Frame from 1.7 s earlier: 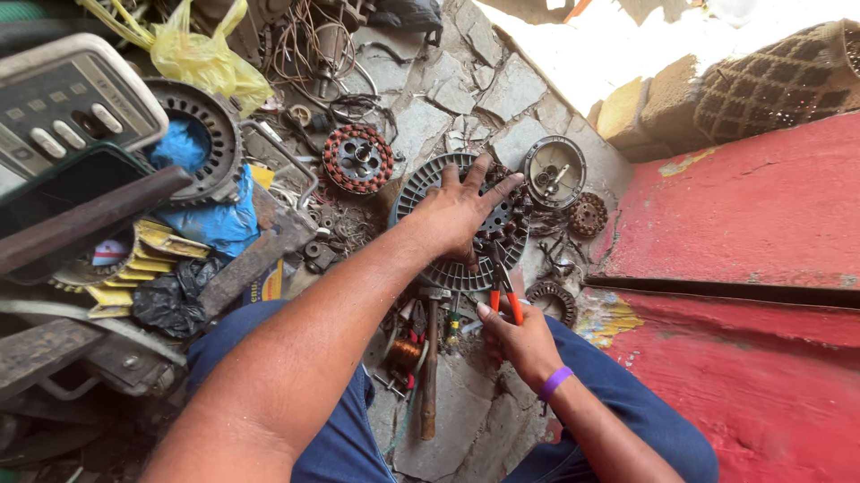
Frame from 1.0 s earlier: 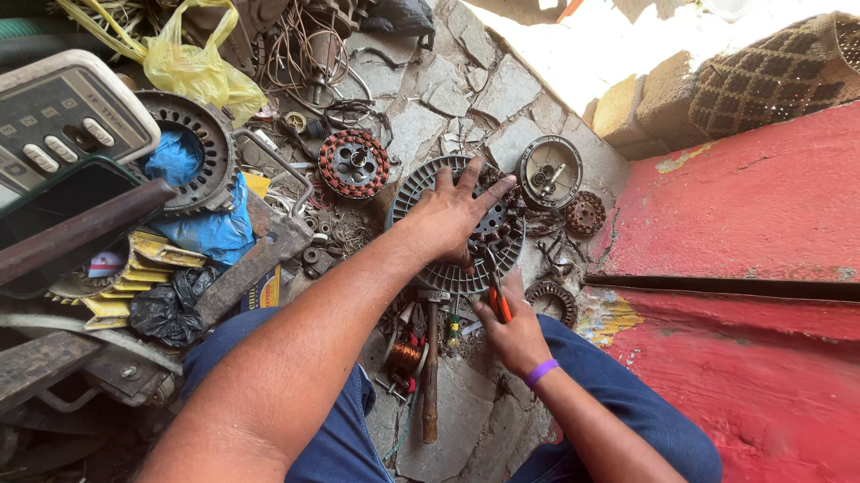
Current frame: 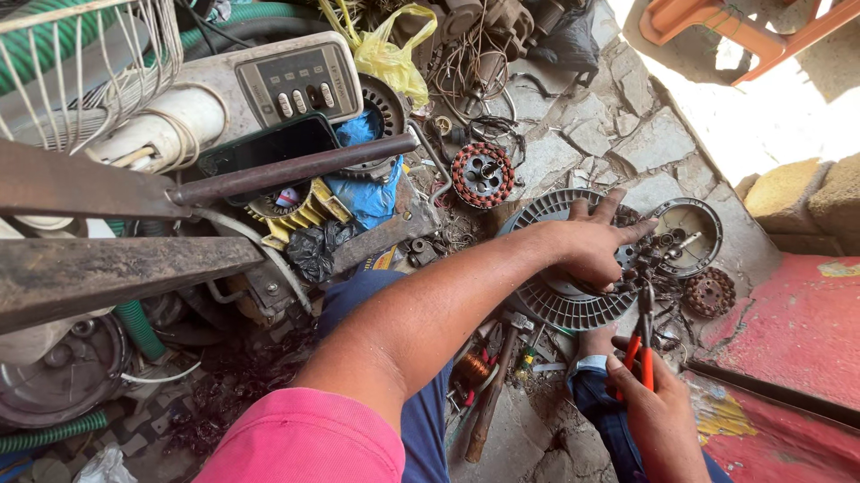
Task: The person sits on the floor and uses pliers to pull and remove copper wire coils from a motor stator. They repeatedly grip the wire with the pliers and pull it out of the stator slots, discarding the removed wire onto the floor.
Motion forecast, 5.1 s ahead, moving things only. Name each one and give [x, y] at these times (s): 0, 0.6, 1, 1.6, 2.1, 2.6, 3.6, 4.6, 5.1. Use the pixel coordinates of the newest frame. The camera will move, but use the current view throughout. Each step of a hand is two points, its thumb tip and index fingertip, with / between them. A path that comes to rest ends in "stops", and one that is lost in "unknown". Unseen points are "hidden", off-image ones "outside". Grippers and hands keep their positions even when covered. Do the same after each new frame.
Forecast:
orange-handled pliers: [642, 342] [590, 364] [594, 356] [598, 350] [597, 343] [581, 351] [598, 349] [568, 340] [598, 355]
stator with dark burnt windings: [615, 250] [615, 259] [614, 259] [615, 261] [615, 260] [611, 259] [612, 260] [616, 264] [612, 268]
left hand: [605, 283]/[660, 219] [575, 305]/[638, 230] [581, 309]/[634, 221] [577, 310]/[649, 237] [579, 307]/[653, 236] [573, 307]/[650, 240] [574, 309]/[650, 239] [568, 302]/[656, 254] [568, 304]/[648, 245]
right hand: [613, 362]/[615, 346] [575, 379]/[566, 377] [583, 369]/[572, 376] [588, 360]/[577, 370] [575, 345]/[576, 376] [568, 359]/[553, 374] [598, 350]/[564, 368] [543, 343]/[540, 367] [603, 335]/[568, 364]

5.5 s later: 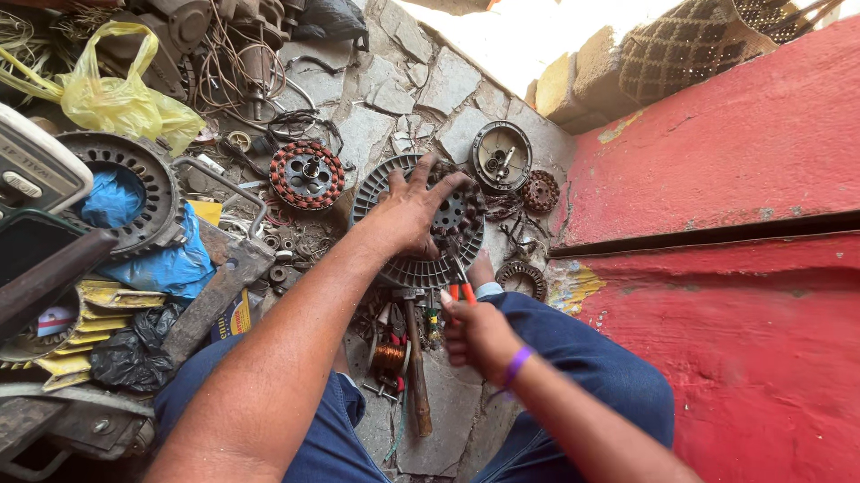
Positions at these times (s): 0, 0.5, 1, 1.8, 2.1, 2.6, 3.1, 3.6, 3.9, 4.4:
orange-handled pliers: [460, 282] [517, 305] [528, 215] [528, 230] [561, 209] [677, 190] [680, 275] [574, 278] [533, 284] [468, 309]
stator with dark burnt windings: [447, 209] [440, 200] [447, 190] [421, 189] [426, 193] [432, 176] [474, 265] [448, 210] [463, 208] [431, 199]
left hand: [427, 263]/[466, 181] [430, 255]/[465, 171] [460, 246]/[452, 154] [505, 209]/[464, 150] [518, 187]/[484, 140] [471, 165]/[444, 126] [530, 351]/[516, 296] [460, 262]/[437, 229] [442, 230]/[428, 192] [426, 191]/[386, 161]
right hand: [442, 298]/[454, 321] [510, 326]/[526, 333] [516, 243]/[521, 235] [523, 251]/[515, 235] [549, 256]/[546, 229] [646, 243]/[675, 168] [625, 272]/[638, 226] [568, 314]/[565, 262] [541, 324]/[517, 281] [482, 328]/[463, 337]

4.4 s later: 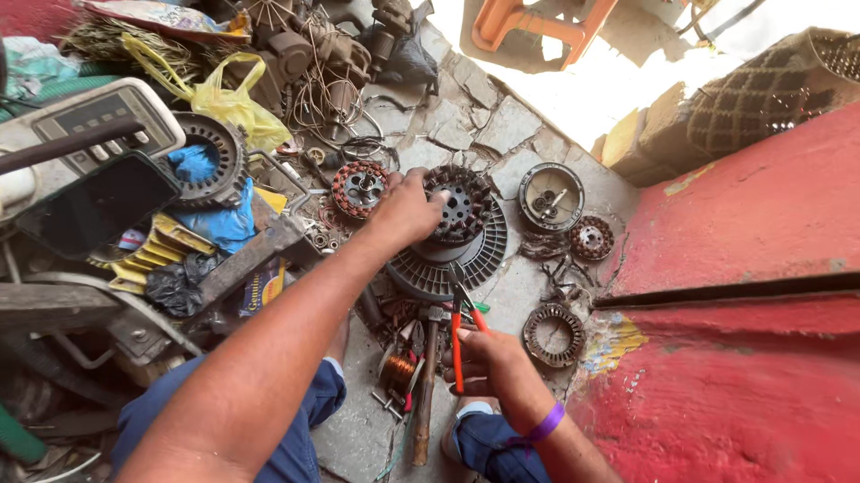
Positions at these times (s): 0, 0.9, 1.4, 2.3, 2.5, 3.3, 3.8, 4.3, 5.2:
orange-handled pliers: [464, 313] [494, 285] [502, 291] [503, 296] [504, 314] [512, 306] [515, 288] [516, 305] [488, 320]
stator with dark burnt windings: [451, 205] [458, 189] [473, 199] [474, 214] [473, 218] [472, 220] [475, 214] [480, 219] [472, 232]
left hand: [446, 195]/[418, 167] [446, 193]/[420, 150] [444, 207]/[418, 164] [463, 225]/[438, 181] [463, 230]/[434, 184] [457, 231]/[433, 180] [463, 229]/[435, 177] [468, 236]/[443, 178] [454, 243]/[441, 189]
right hand: [471, 332]/[455, 341] [495, 307]/[482, 305] [492, 306]/[485, 309] [499, 325]/[495, 324] [491, 336]/[492, 341] [509, 308]/[510, 329] [522, 301]/[514, 320] [516, 315]/[509, 334] [469, 332]/[480, 356]

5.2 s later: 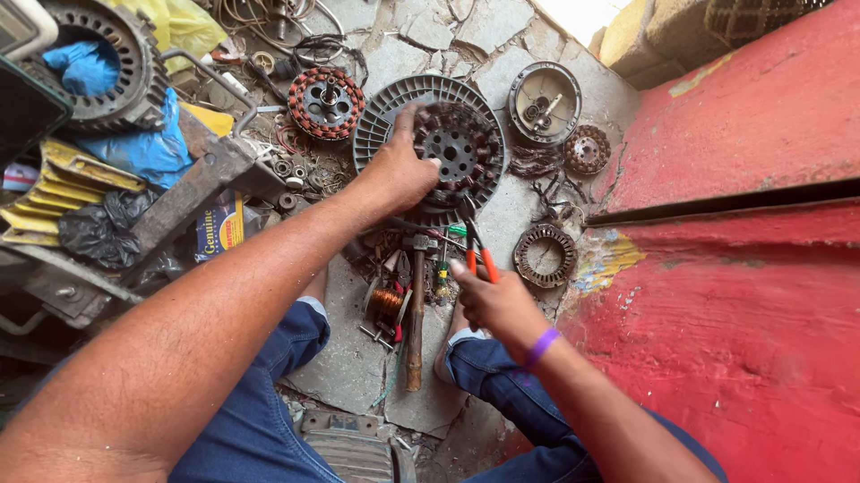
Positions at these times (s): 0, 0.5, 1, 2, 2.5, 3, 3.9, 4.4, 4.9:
orange-handled pliers: [477, 252] [466, 252] [478, 260] [492, 266] [508, 267] [491, 260] [485, 266] [468, 261] [459, 300]
stator with dark burnt windings: [451, 152] [450, 148] [454, 158] [459, 168] [455, 158] [456, 161] [457, 169] [453, 161] [449, 153]
left hand: [432, 167]/[411, 99] [430, 164]/[411, 96] [432, 173]/[411, 99] [439, 187]/[423, 112] [440, 166]/[414, 94] [442, 178]/[410, 109] [444, 185]/[416, 115] [438, 177]/[417, 109] [429, 160]/[411, 97]
right hand: [457, 267]/[470, 292] [443, 258]/[449, 286] [475, 279]/[458, 292] [491, 286]/[510, 299] [502, 280]/[508, 317] [492, 279]/[478, 296] [480, 275]/[473, 304] [445, 270]/[453, 292] [487, 332]/[496, 289]

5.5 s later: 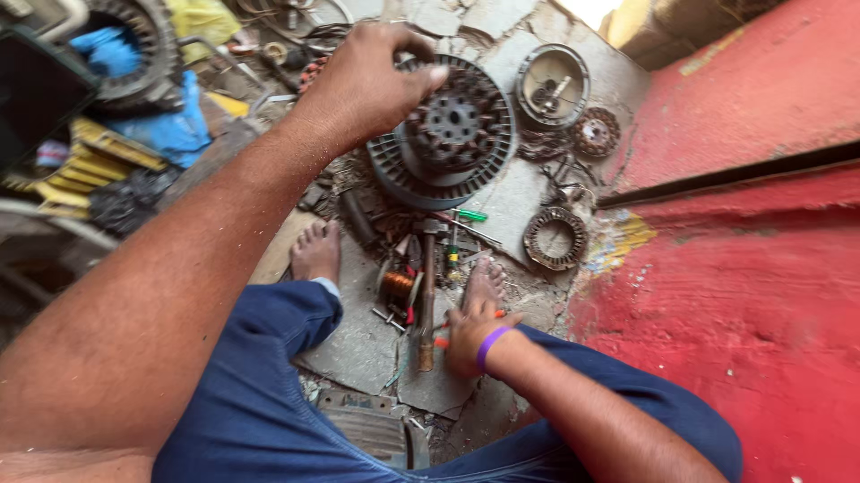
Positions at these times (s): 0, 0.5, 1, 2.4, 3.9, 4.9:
orange-handled pliers: [457, 330] [495, 275] [494, 282] [531, 259] [412, 314] [394, 325]
stator with dark burnt windings: [454, 118] [454, 118] [454, 118] [419, 97] [424, 101] [533, 252]
left hand: [440, 75]/[424, 51] [352, 100]/[336, 85] [371, 101]/[335, 92] [412, 194]/[425, 175] [474, 149]/[446, 39] [538, 297]/[570, 231]
right hand: [454, 357]/[456, 310] [494, 289]/[516, 263] [492, 299]/[516, 271] [555, 278]/[553, 248] [426, 350]/[429, 308] [362, 326]/[373, 303]

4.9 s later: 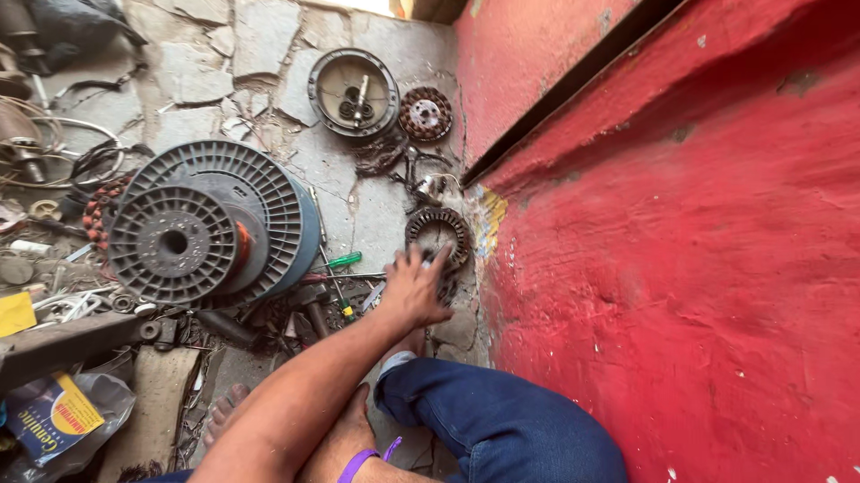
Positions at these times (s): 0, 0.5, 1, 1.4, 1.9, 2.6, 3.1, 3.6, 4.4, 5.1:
orange-handled pliers: [297, 446] [297, 451] [350, 445] [375, 422] [324, 424] [333, 421] [341, 418] [169, 427] [254, 443] [275, 431]
stator with dark burnt windings: [433, 272] [454, 264] stops
copper-wound stator with shaft: [107, 212] [107, 212] [107, 212] [107, 212] [158, 230] [41, 127] [1, 189] outside [120, 433] [171, 458]
left hand: [451, 319]/[448, 240] [372, 323]/[391, 282] [258, 352]/[231, 322] [163, 253]/[153, 244] [174, 222]/[139, 218] [5, 104]/[24, 115] outside outside outside outside/[75, 395]
right hand: [288, 447]/[298, 412] [316, 458]/[324, 425] [383, 469]/[357, 423] [377, 406]/[363, 380] [370, 349]/[368, 322] [369, 355]/[374, 325] [347, 429]/[346, 394] [256, 456]/[182, 387] [312, 471]/[263, 401] [306, 467]/[276, 399]

